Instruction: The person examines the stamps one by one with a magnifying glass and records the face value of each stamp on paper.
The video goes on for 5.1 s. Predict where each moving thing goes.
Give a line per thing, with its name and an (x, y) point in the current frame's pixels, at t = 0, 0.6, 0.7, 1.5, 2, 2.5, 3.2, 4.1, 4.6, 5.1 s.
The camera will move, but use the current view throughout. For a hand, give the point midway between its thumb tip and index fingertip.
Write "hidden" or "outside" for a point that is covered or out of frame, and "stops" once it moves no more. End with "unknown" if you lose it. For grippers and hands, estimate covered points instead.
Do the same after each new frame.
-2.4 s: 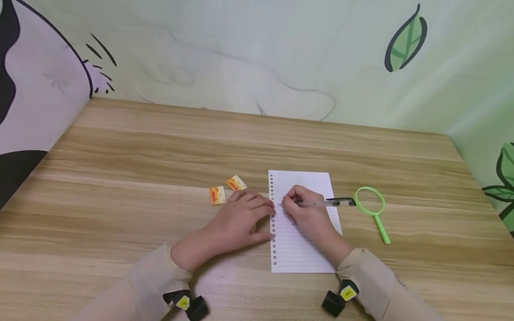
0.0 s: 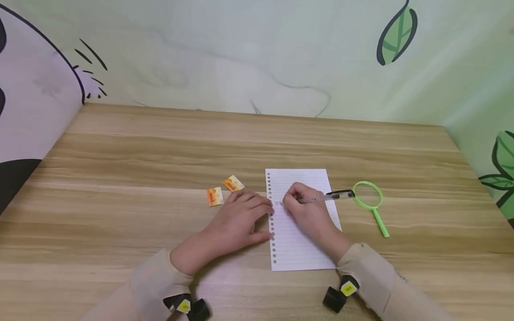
clear pen with black grip and clip: (319, 199) (324, 197) (325, 198) (329, 206) (326, 206) (336, 211) (359, 229) (347, 240) (351, 238) (348, 236)
right hand: (282, 198) (283, 193) (282, 192) (284, 184) (289, 180) (304, 178) (328, 189) (334, 197) stops

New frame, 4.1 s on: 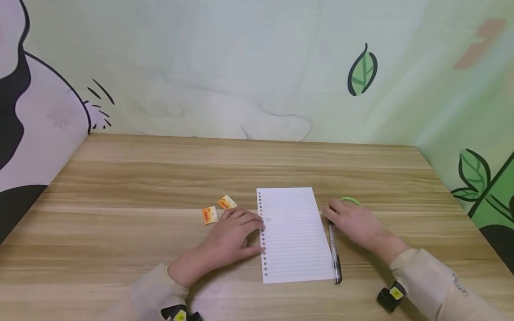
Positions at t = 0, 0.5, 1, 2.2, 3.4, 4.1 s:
green magnifying glass: (351, 200) (351, 200) (351, 200) (351, 200) (351, 200) (358, 225)
right hand: (321, 211) (321, 210) (321, 208) (339, 203) (350, 221) (351, 231)

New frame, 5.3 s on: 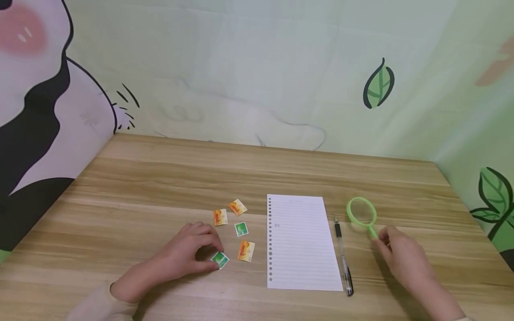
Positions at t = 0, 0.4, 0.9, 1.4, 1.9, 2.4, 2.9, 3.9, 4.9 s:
green magnifying glass: (368, 224) (363, 219) (355, 216) (326, 219) (289, 237) (267, 254) (254, 268) (244, 273) (267, 250)
right hand: (364, 234) (361, 229) (354, 225) (330, 228) (299, 242) (281, 253) (267, 263) (259, 267) (283, 249)

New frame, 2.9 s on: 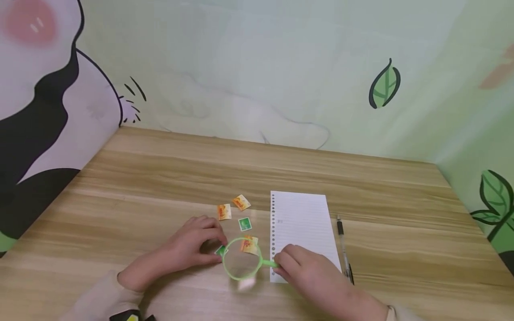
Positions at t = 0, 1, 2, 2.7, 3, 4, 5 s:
green magnifying glass: (259, 261) (247, 262) (276, 245) (335, 215) (348, 212) (372, 226) (375, 233)
right hand: (271, 257) (263, 260) (288, 244) (330, 218) (343, 221) (363, 233) (367, 238)

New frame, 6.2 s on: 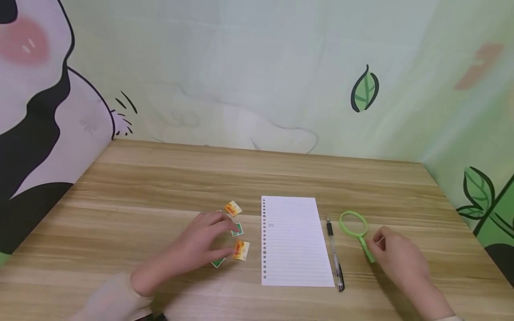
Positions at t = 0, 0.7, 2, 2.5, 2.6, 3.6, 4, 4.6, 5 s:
clear pen with black grip and clip: (335, 252) (335, 252) (336, 252) (341, 246) (342, 244) (334, 244) (329, 242) (359, 236) (364, 237)
left hand: (236, 236) (257, 230) (263, 244) (263, 244) unknown
right hand: (358, 236) (335, 229) (323, 238) (330, 227) (329, 222) (327, 229) (323, 230) (329, 215) (326, 210)

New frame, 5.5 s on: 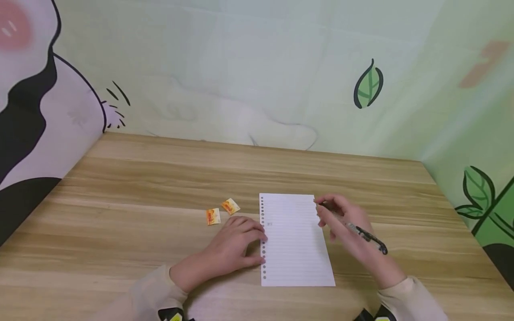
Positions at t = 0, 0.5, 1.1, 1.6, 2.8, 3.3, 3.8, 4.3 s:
clear pen with black grip and clip: (351, 227) (328, 222) (317, 224) stops
right hand: (308, 202) (285, 205) (276, 213) (279, 217) (281, 218) stops

